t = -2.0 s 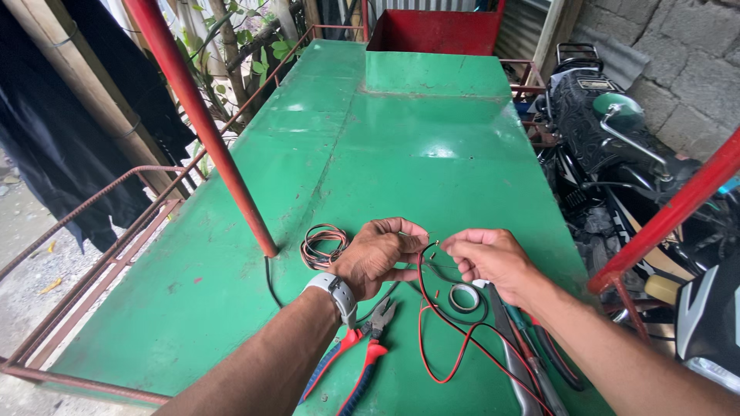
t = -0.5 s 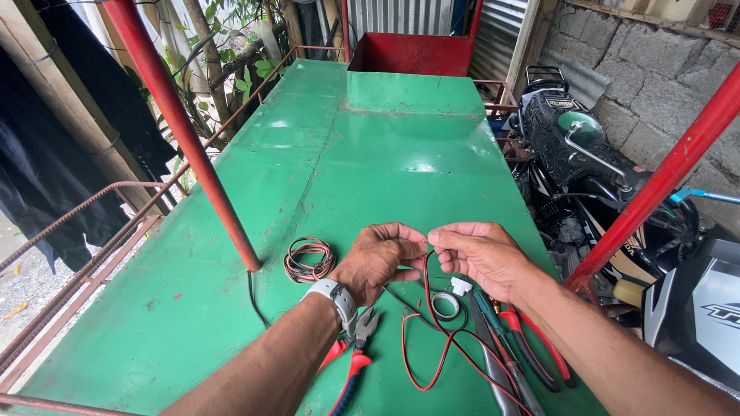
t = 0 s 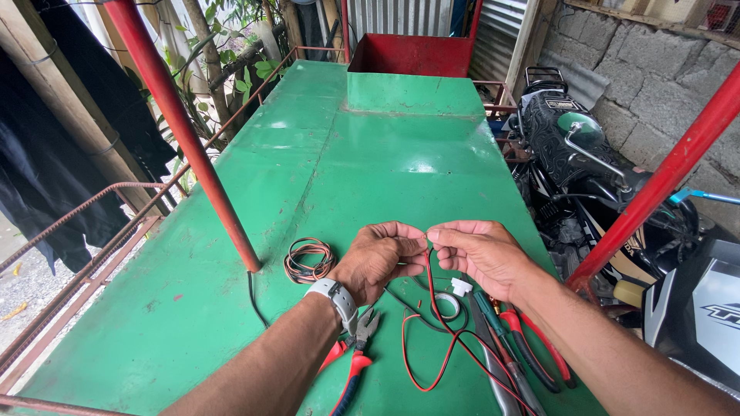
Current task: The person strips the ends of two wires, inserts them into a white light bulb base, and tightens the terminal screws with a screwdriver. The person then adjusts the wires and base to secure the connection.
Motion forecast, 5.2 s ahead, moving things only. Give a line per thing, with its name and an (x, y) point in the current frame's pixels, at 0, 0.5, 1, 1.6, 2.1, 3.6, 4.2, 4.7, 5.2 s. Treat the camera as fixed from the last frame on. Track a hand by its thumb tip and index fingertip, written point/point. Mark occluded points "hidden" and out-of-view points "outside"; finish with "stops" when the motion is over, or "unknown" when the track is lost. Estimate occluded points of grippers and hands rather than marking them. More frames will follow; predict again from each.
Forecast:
right hand: (437, 236)/(430, 235) (439, 234)/(431, 233) (436, 236)/(431, 237) (451, 228)/(442, 225) (446, 234)/(442, 216) (439, 244)/(435, 233) (442, 252)/(433, 239) (432, 245)/(429, 236) (435, 242)/(431, 239)

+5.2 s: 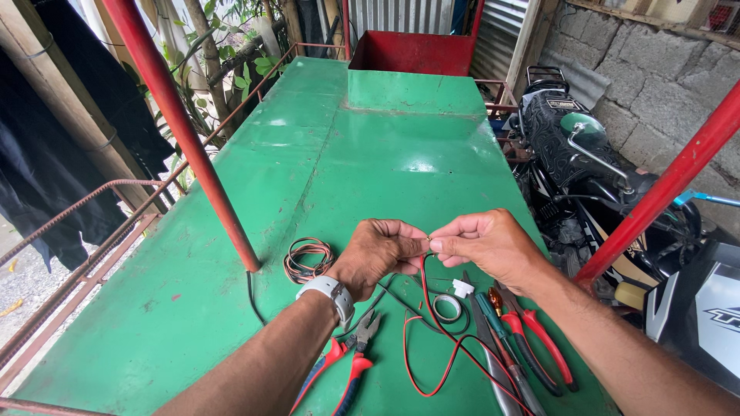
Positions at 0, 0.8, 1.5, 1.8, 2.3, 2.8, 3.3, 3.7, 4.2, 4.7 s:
red and black wire: (439, 325) (426, 336) stops
right hand: (437, 243)/(432, 240) (445, 245)/(442, 247) (443, 241)/(455, 247) (443, 242)/(450, 248) (437, 251)/(438, 234) (436, 245)/(439, 242) (443, 241)/(440, 250) (442, 244)/(441, 249) (446, 246)/(453, 250) (440, 250)/(439, 235)

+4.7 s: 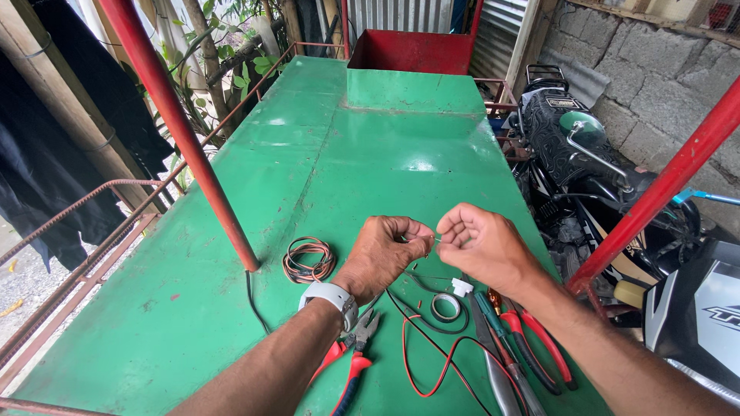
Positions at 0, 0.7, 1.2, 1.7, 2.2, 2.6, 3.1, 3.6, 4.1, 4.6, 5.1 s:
right hand: (439, 249)/(439, 235) (447, 241)/(447, 242) (449, 243)/(456, 247) (440, 248)/(446, 236) (441, 243)/(447, 242) (446, 239)/(449, 246) (449, 236)/(456, 241) (438, 245)/(440, 230) (444, 243)/(444, 242) (446, 236)/(452, 243) (440, 250)/(443, 236)

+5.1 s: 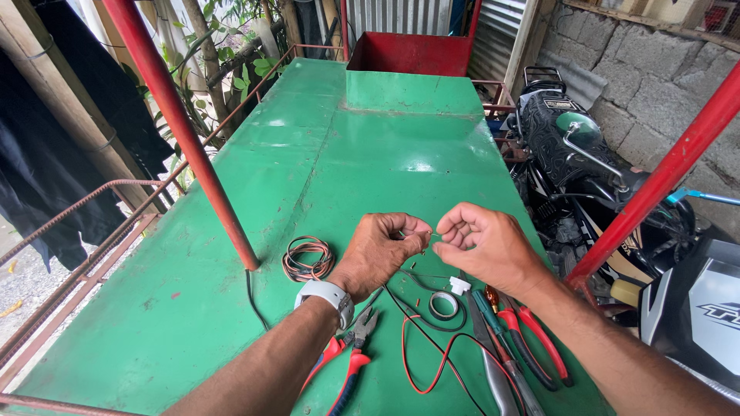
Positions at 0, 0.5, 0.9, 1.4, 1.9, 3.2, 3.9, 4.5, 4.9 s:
right hand: (437, 249)/(440, 236) (445, 234)/(444, 244) (439, 245)/(441, 242) (443, 245)/(443, 245) (448, 238)/(443, 244) (436, 243)/(436, 246) stops

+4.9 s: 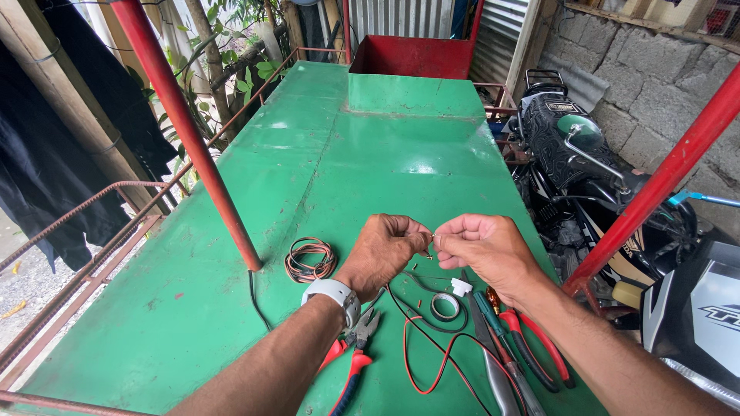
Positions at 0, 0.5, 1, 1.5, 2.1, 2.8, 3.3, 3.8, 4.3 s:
red and black wire: (424, 333) (426, 332) (427, 329) (427, 326) (428, 323) (430, 319) (429, 319) (428, 320) (422, 319)
white light bulb base: (461, 287) (461, 287) (461, 287) (461, 287) (461, 287) (452, 288) (450, 286) (449, 274) (436, 242)
left hand: (425, 240)/(428, 243) (426, 237)/(428, 244) (425, 236)/(426, 242) (426, 231)/(427, 237) (431, 242)/(430, 242) (417, 243)/(420, 241) (416, 233)/(419, 236) (412, 229)/(414, 237) (411, 230)/(413, 233)
right hand: (440, 241)/(437, 240) (440, 240)/(434, 237) (437, 239)/(427, 236) (439, 230)/(432, 230) (452, 231)/(443, 232) (458, 286)/(454, 281) (450, 291)/(450, 285) (450, 271)/(446, 272) (440, 238)/(434, 234)

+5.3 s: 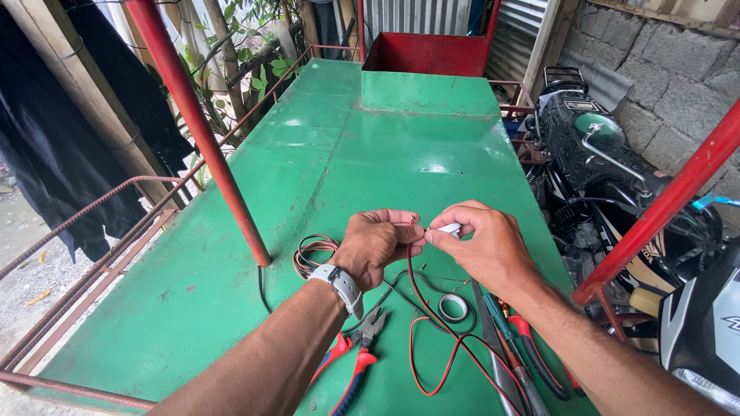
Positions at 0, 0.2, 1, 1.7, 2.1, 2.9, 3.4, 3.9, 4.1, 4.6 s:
red and black wire: (435, 314) (436, 314) (440, 312) (437, 314) (435, 314) (440, 314) (442, 314) (447, 311) stops
white light bulb base: (451, 230) (453, 229) (463, 224) (453, 227) (449, 220) (449, 225) (435, 233) (437, 224) (435, 220) (440, 219)
left hand: (418, 227)/(413, 219) (419, 228)/(416, 217) (434, 230)/(432, 212) (424, 225)/(420, 214) (424, 225)/(420, 223) (424, 213)/(424, 207) (429, 216)/(422, 209) (424, 214)/(425, 212) (430, 215)/(435, 207) (436, 214)/(441, 204)
right hand: (431, 238)/(436, 231) (433, 235)/(437, 232) (442, 230)/(443, 230) (439, 233)/(438, 229) (442, 236)/(448, 203) (445, 239)/(451, 214) (442, 223)/(439, 222) (446, 218)/(441, 218) (447, 217)/(440, 214) (451, 216)/(445, 212)

